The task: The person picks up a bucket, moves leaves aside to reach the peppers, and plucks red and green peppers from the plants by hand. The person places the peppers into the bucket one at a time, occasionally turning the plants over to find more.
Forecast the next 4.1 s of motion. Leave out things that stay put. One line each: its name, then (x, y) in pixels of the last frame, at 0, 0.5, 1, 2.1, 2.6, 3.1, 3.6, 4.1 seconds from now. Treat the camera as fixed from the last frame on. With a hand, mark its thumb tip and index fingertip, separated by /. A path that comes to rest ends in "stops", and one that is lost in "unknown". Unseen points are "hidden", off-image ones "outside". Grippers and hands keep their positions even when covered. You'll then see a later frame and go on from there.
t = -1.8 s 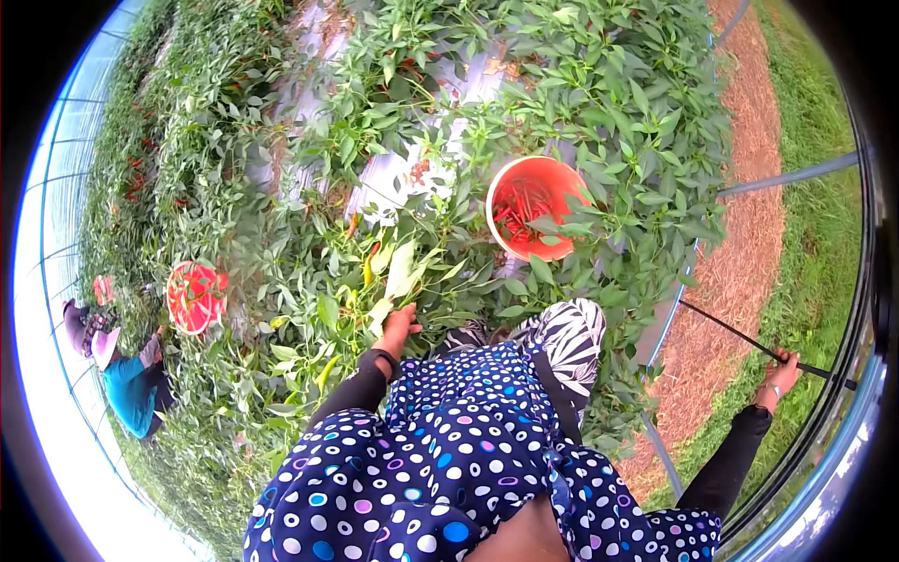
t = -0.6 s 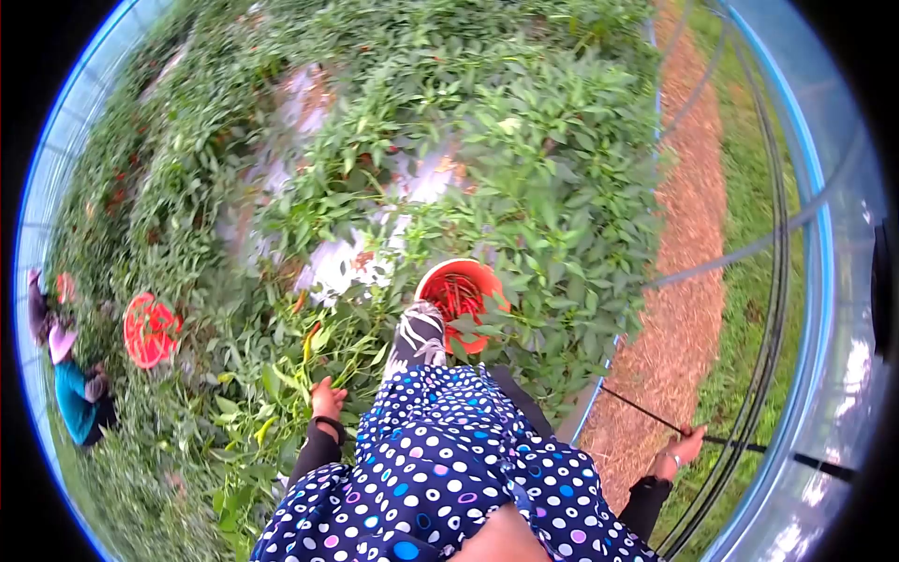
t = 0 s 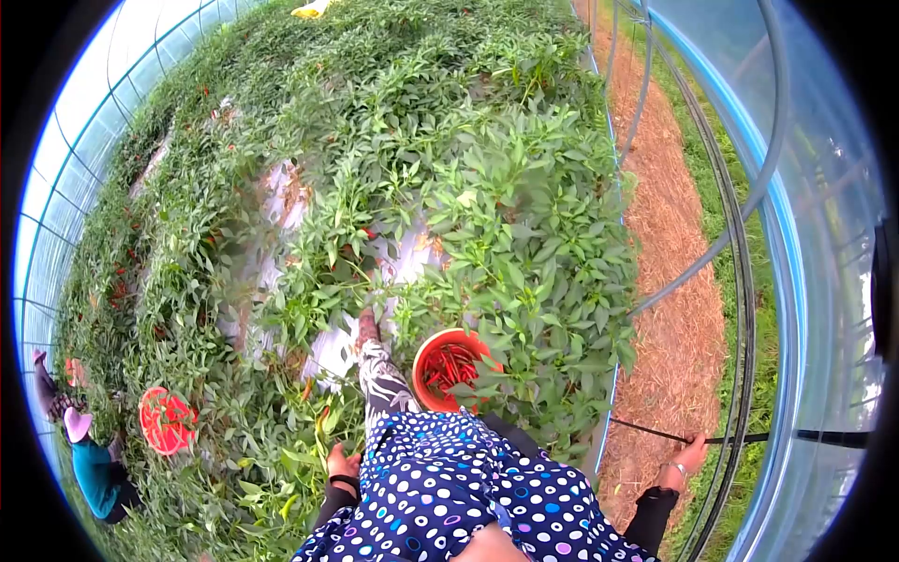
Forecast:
orange plastic bucket: (457, 370) (457, 370) (457, 370) (424, 350) (397, 275) (367, 245) (371, 259) (336, 224)
left hand: (337, 441)/(341, 445) (319, 363)/(325, 365) (356, 388)/(345, 372) (356, 373)/(343, 363) (309, 376)/(307, 380) (294, 437)/(298, 441) (271, 436)/(276, 441) (244, 384)/(249, 387)
right hand: (706, 432)/(697, 437) (706, 426)/(700, 429) (441, 344)/(445, 333) (448, 324)/(446, 320) (427, 273)/(434, 269) (393, 258)/(398, 267) (393, 270)/(399, 285) (363, 231)/(373, 246)

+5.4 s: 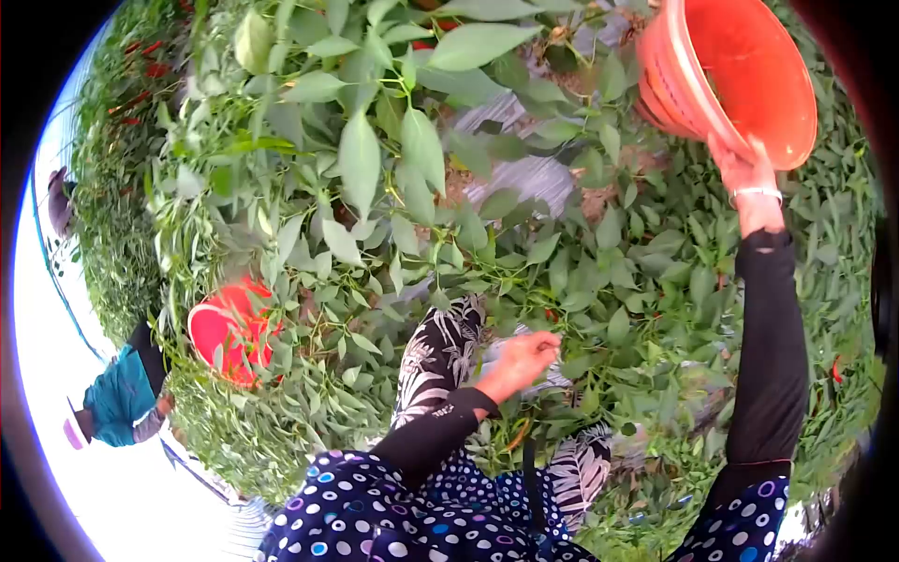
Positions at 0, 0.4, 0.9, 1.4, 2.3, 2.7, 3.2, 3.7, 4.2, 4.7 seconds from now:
orange plastic bucket: (728, 77) (657, 99) stops
pepper plant with red and orange peppers: (372, 119) (372, 119) (372, 119) (372, 119) (372, 119) (372, 119) (408, 33) (338, 49) (352, 105) (335, 121)
handful of red chili peppers: hidden hidden (416, 176) (493, 167) (574, 105) (575, 75) (574, 45) (385, 125) hidden hidden
left hand: (551, 353)/(554, 344) (582, 356)/(575, 353) (589, 370)/(588, 366) (583, 359)/(586, 353) (565, 292)/(570, 290) (559, 275)/(567, 271) (555, 260)/(558, 256) (548, 265)/(550, 250) (393, 223)/(369, 215) (385, 201)/(373, 190)
right hand: (745, 131)/(728, 128) (704, 147)/(685, 137) (413, 199)/(411, 174) (437, 188)/(434, 186) (561, 86)/(557, 66) (464, 1)/outside outside (378, 141)/(372, 149) (387, 169)/(382, 167) (406, 205)/(397, 194)

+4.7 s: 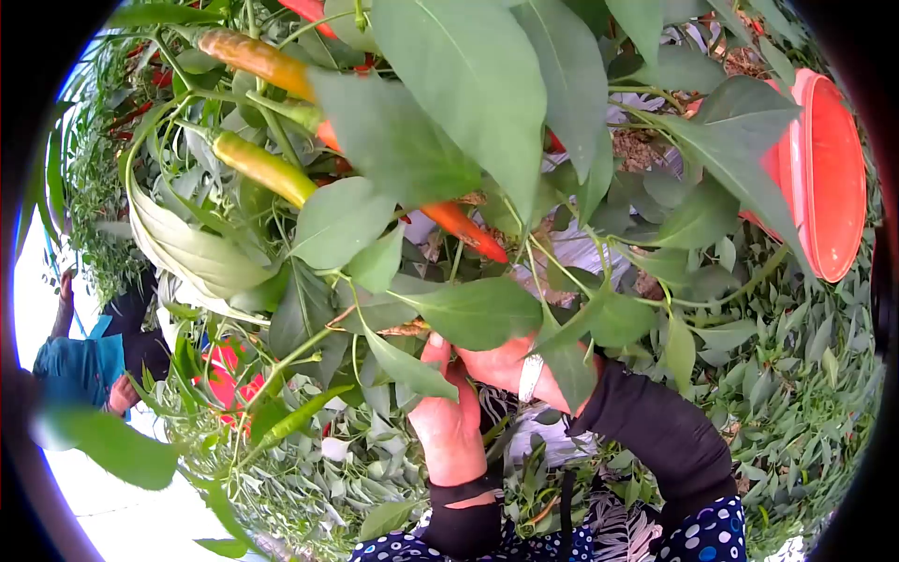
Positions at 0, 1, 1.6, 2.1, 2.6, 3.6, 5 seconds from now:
pepper plant with red and orange peppers: (365, 211) (329, 223) (331, 262) (344, 276) (361, 273) (490, 335) (429, 305)
handful of red chili peppers: hidden (552, 70) hidden hidden hidden (591, 509) (645, 448)
left hand: (437, 337)/(418, 308) (382, 319)/(402, 315) (380, 328)/(404, 315) (374, 350)/(376, 324) (382, 354)/(388, 325) (546, 371)/(561, 366) (635, 399)/(628, 378)
right hand: (462, 337)/(450, 318) outside (434, 212)/(432, 185) (383, 339)/(380, 311) (513, 240)/(510, 226) (571, 463)/(574, 456) (646, 405)/(646, 398)

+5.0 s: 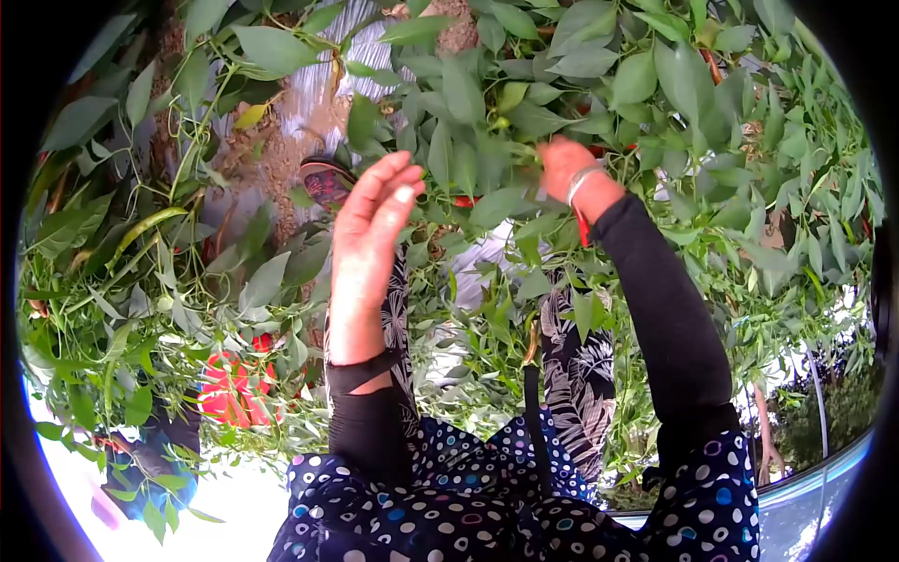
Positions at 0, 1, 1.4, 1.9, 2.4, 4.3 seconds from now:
pepper plant with green and yellow peppers: (548, 119) (527, 189) (506, 192) (492, 179) (478, 173) (520, 168)
handful of red chili peppers: (583, 228) (566, 396) (471, 272) (451, 227) (481, 279) hidden
left hand: (407, 186)/(404, 156) (540, 289)/(551, 265) (542, 283)/(551, 258) (533, 282)/(538, 233) (438, 224)/(432, 210) (428, 222)/(443, 219)
right hand: (547, 167)/(543, 159) (578, 365)/(568, 348) (495, 243)/(490, 237) (457, 189)/(459, 179) (454, 243)/(456, 237) unknown

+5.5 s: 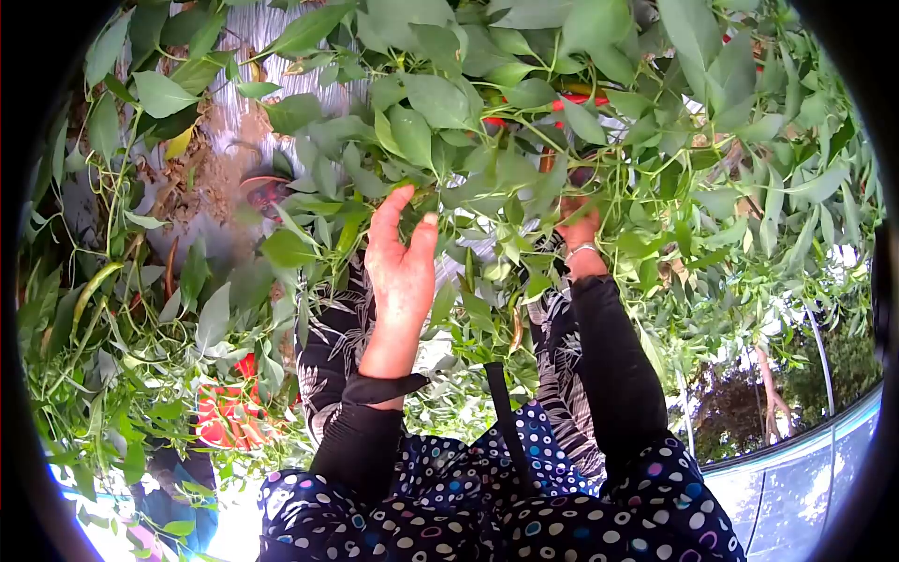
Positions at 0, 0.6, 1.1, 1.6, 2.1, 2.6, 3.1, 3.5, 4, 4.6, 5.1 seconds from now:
pepper plant with green and yellow peppers: (485, 155) (494, 155) (490, 153) (542, 139) (505, 124) (437, 129) (366, 134) (448, 124) (529, 183) (537, 237) (550, 258)
small bunch of red chili peppers: hidden hidden hidden hidden hidden hidden hidden hidden (531, 328) (654, 201) (659, 203)
left hand: (428, 220)/(408, 194) (423, 217)/(404, 191) (446, 232)/(425, 200) (472, 248)/(457, 220) (503, 277)/(499, 250) (461, 241)/(449, 213) (442, 239)/(428, 206) (404, 211)/(377, 177) (503, 310)/(487, 255) (520, 339)/(527, 308) (536, 356)/(547, 326)
right hand: (565, 199)/(567, 189) (532, 274)/(531, 255) (552, 338)/(562, 321) (576, 386)/(584, 376) (606, 235)/(614, 244) outside outside (431, 120)/(436, 107) (548, 306)/(546, 293) (630, 216)/(625, 198) (632, 204)/(635, 194)

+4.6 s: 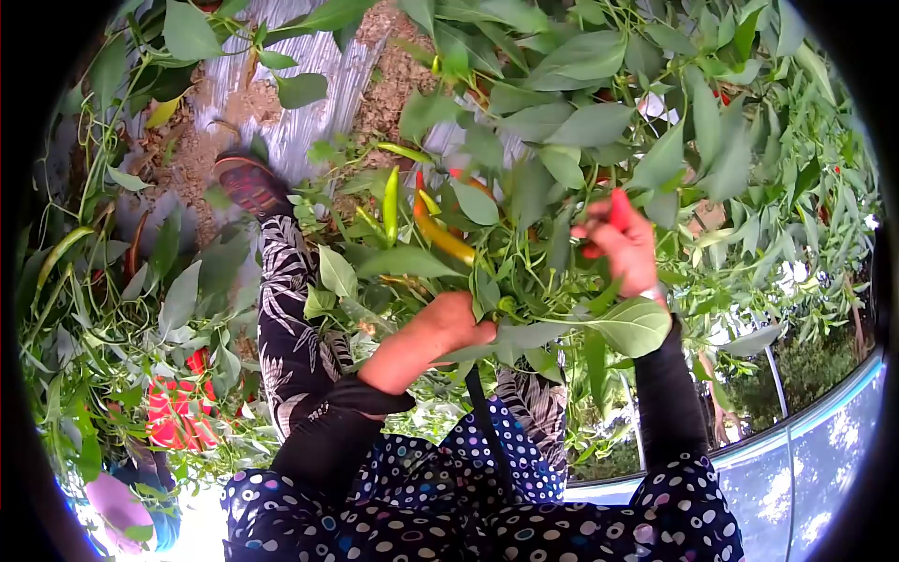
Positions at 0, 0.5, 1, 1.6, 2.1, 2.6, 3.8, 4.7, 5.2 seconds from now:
pepper plant with green and yellow peppers: (506, 239) (521, 256) (516, 255) (522, 259) (523, 271) (509, 243) (482, 248) (491, 232) (523, 265)
small bunch of red chili peppers: (618, 211) (619, 215) (612, 193) (625, 203) (631, 342) (540, 419) hidden hidden hidden
red chili pepper: hidden (464, 225) (464, 225) (464, 225) (464, 225) (464, 225) hidden (233, 473) (613, 256)
left hand: (485, 333)/(491, 305) (506, 347)/(514, 320) (511, 350)/(514, 331) (505, 347)/(512, 332) (515, 368)/(519, 353) (525, 336)/(531, 327) (516, 349)/(517, 340) (517, 330)/(505, 319) (514, 363)/(517, 338)
right hand: (595, 222)/(592, 206) (594, 214)/(597, 205) (593, 201)/(583, 198) (599, 216)/(591, 218) (600, 326)/(621, 297) (514, 437)/(563, 368) (455, 216)/(470, 203) (256, 458)/(251, 452) (620, 265)/(600, 251)

